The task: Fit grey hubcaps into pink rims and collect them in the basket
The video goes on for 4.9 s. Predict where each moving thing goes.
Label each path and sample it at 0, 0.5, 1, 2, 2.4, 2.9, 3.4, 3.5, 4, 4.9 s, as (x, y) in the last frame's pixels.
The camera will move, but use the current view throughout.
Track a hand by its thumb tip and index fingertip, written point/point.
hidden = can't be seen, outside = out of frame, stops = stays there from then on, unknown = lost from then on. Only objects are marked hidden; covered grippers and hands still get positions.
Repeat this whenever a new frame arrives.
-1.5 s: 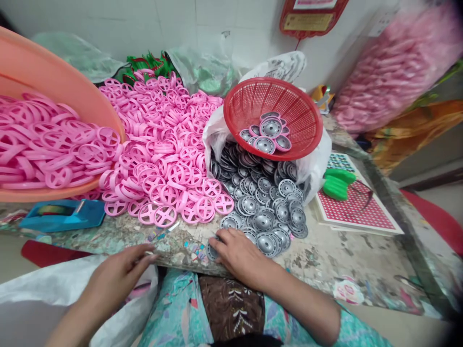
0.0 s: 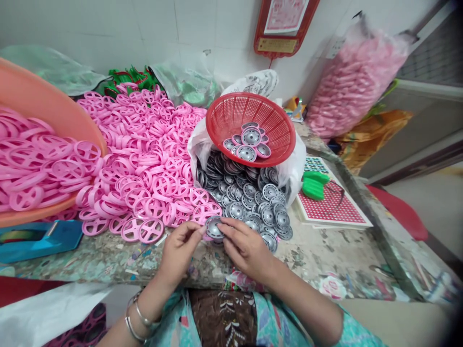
pink spoked rim: (210, 232) (213, 224) (226, 217) (247, 144) (251, 134) stops
grey hubcap: (216, 228) (217, 225) (226, 219) (247, 144) (251, 134) stops
pink spoked rim: hidden hidden hidden hidden (197, 200) (199, 197) (218, 191) (224, 189) (228, 192) (240, 149)
grey hubcap: hidden hidden hidden hidden hidden (235, 207) (235, 195) (230, 189) (228, 196) (240, 149)
left hand: (205, 229)/(204, 231) (211, 226)/(207, 216) (225, 220)/(219, 208) (209, 202)/(204, 192) (205, 221)/(203, 204) (207, 213)/(208, 203) (216, 191)/(213, 189) (220, 188)/(219, 187) (227, 189)/(225, 188) (183, 196)/(183, 191)
right hand: (228, 241)/(216, 226) (231, 241)/(217, 223) (233, 215)/(230, 206) (254, 146)/(255, 133) (227, 212)/(222, 206) (234, 220)/(232, 201) (237, 188)/(245, 190) (237, 179)/(244, 184) (231, 188)/(229, 187) (228, 219)/(222, 206)

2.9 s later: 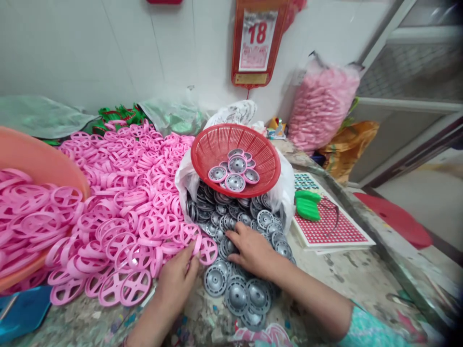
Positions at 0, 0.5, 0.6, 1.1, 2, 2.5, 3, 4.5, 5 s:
pink spoked rim: (190, 237) (208, 230) (214, 229) (219, 233) (227, 181) stops
grey hubcap: (230, 241) (228, 232) (221, 227) (219, 237) (227, 181) stops
pink spoked rim: hidden hidden hidden hidden hidden (167, 230) (197, 233) (214, 241) (214, 244)
grey hubcap: hidden hidden hidden hidden hidden (229, 235) (224, 233) (220, 247) (216, 244)
left hand: (199, 256)/(200, 243) (206, 233)/(203, 229) (210, 231)/(209, 226) (216, 232)/(215, 229) (172, 239)/(173, 230) (173, 231)/(173, 232) (187, 250)/(196, 244) (207, 245)/(204, 230) (210, 245)/(210, 235)
right hand: (230, 258)/(226, 235) (227, 228)/(237, 227) (226, 218)/(235, 222) (220, 232)/(219, 229) (224, 259)/(217, 243) (229, 257)/(227, 243) (231, 232)/(226, 218) (226, 239)/(223, 233) (230, 242)/(219, 231)

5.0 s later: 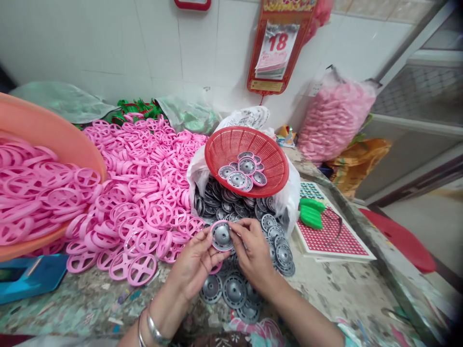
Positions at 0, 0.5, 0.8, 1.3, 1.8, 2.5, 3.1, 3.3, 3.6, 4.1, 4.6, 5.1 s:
pink spoked rim: (221, 235) (220, 242) (239, 197) (227, 163) stops
grey hubcap: (222, 235) (220, 245) (239, 197) (227, 162) stops
pink spoked rim: hidden hidden hidden (162, 243) (209, 247) (210, 244) (214, 244) (216, 244) (233, 199) (247, 165) stops
grey hubcap: hidden hidden hidden (236, 230) (228, 231) (221, 244) (215, 247) (216, 247) (233, 199) (247, 165) stops
pink spoked rim: hidden hidden hidden hidden hidden hidden hidden hidden hidden (186, 230) (187, 224) (208, 233)
grey hubcap: hidden hidden hidden hidden hidden hidden hidden hidden hidden (226, 232) (208, 221) (210, 232)
left hand: (216, 235)/(218, 227) (222, 239)/(218, 237) (211, 239)/(206, 224) (160, 247)/(162, 238) (202, 251)/(209, 244) (214, 245)/(215, 240) (214, 247)/(216, 239) (214, 243)/(217, 237) (208, 234)/(204, 221) (195, 236)/(196, 235) (189, 226)/(188, 227) (202, 229)/(205, 224)
right hand: (236, 234)/(227, 223) (226, 244)/(221, 232) (247, 204)/(247, 187) (236, 240)/(234, 224) (235, 226)/(230, 232) (231, 242)/(223, 233) (224, 246)/(217, 226) (221, 246)/(215, 228) (240, 202)/(237, 189) (225, 238)/(221, 236) (213, 233)/(207, 225) (215, 245)/(205, 231)

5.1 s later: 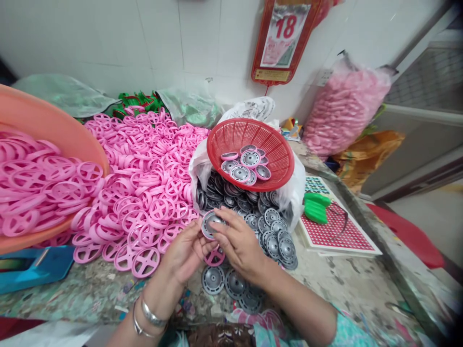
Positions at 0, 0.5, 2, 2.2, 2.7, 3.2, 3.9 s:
pink spoked rim: (211, 227) (221, 223) hidden hidden hidden hidden hidden
grey hubcap: (212, 226) (221, 226) hidden hidden hidden hidden hidden
pink spoked rim: hidden hidden (206, 221) (206, 222) (208, 222) (220, 226) (212, 230)
grey hubcap: hidden hidden hidden hidden (228, 224) (222, 224) (214, 229)
left hand: (205, 223)/(208, 218) (226, 230)/(216, 221) (203, 223)/(198, 224) (203, 224)/(197, 223) (203, 225)/(199, 223) (216, 227)/(213, 224) (217, 228)/(213, 218)
right hand: (217, 238)/(208, 225) (226, 223)/(222, 209) (222, 251)/(219, 245) (230, 225)/(228, 217) (237, 213)/(232, 206) (232, 218)/(225, 207) (211, 251)/(209, 222)

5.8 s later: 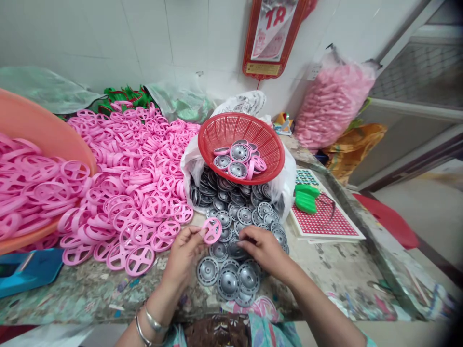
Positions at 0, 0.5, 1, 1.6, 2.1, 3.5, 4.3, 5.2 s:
pink spoked rim: (211, 230) (223, 230) (220, 237) (244, 193) (259, 166) stops
grey hubcap: (237, 247) (223, 230) (220, 239) (244, 194) (259, 166) stops
bunch of grey hubcaps: (231, 276) (231, 276) (231, 276) (241, 274) (240, 268) (238, 248) stops
pink spoked rim: (184, 245) (184, 245) (184, 245) (184, 245) (184, 245) (187, 235) (209, 236) (224, 207)
grey hubcap: hidden hidden hidden hidden hidden (209, 238) (214, 234) (224, 207)
left hand: (207, 231)/(204, 231) (215, 231)/(211, 230) (218, 235)/(211, 232) (236, 279)/(237, 248) (236, 298)/(239, 253) (191, 242)/(194, 238) (209, 236)/(210, 226) (208, 235)/(206, 221)
right hand: (241, 241)/(240, 243) (234, 226)/(236, 226) (226, 238)/(223, 225) (266, 180)/(279, 159) (246, 307)/(238, 265) (212, 253)/(204, 241) (222, 227)/(222, 229) (229, 203)/(229, 198)

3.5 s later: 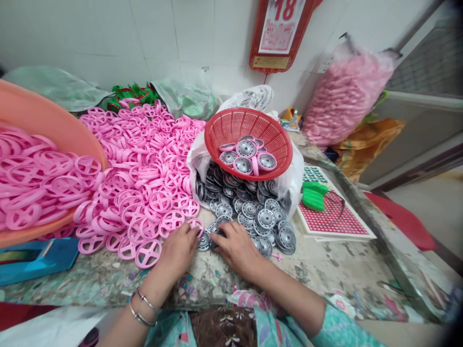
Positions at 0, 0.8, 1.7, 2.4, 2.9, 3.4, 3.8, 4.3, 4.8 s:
pink spoked rim: (194, 228) (216, 230) (231, 201) (226, 153) stops
grey hubcap: (215, 232) (220, 228) (231, 201) (226, 153) stops
pink spoked rim: hidden hidden (174, 221) (190, 222) (199, 234) (207, 230) (211, 227) (219, 229) (257, 148)
grey hubcap: hidden hidden hidden (222, 228) (222, 227) (217, 225) (212, 227) (219, 232) (257, 148)
left hand: (197, 235)/(200, 232) (216, 229)/(217, 220) (215, 229)/(213, 216) (188, 233)/(192, 231) (200, 240)/(197, 218) (205, 225)/(204, 222) (209, 224)/(208, 217) (226, 234)/(214, 222) (178, 232)/(178, 224)
right hand: (218, 247)/(210, 235) (228, 221)/(228, 223) (236, 197)/(236, 193) (219, 235)/(222, 221) (221, 238)/(220, 237) (230, 231)/(221, 230) (225, 235)/(216, 223) (222, 225)/(222, 220) (265, 155)/(266, 146)

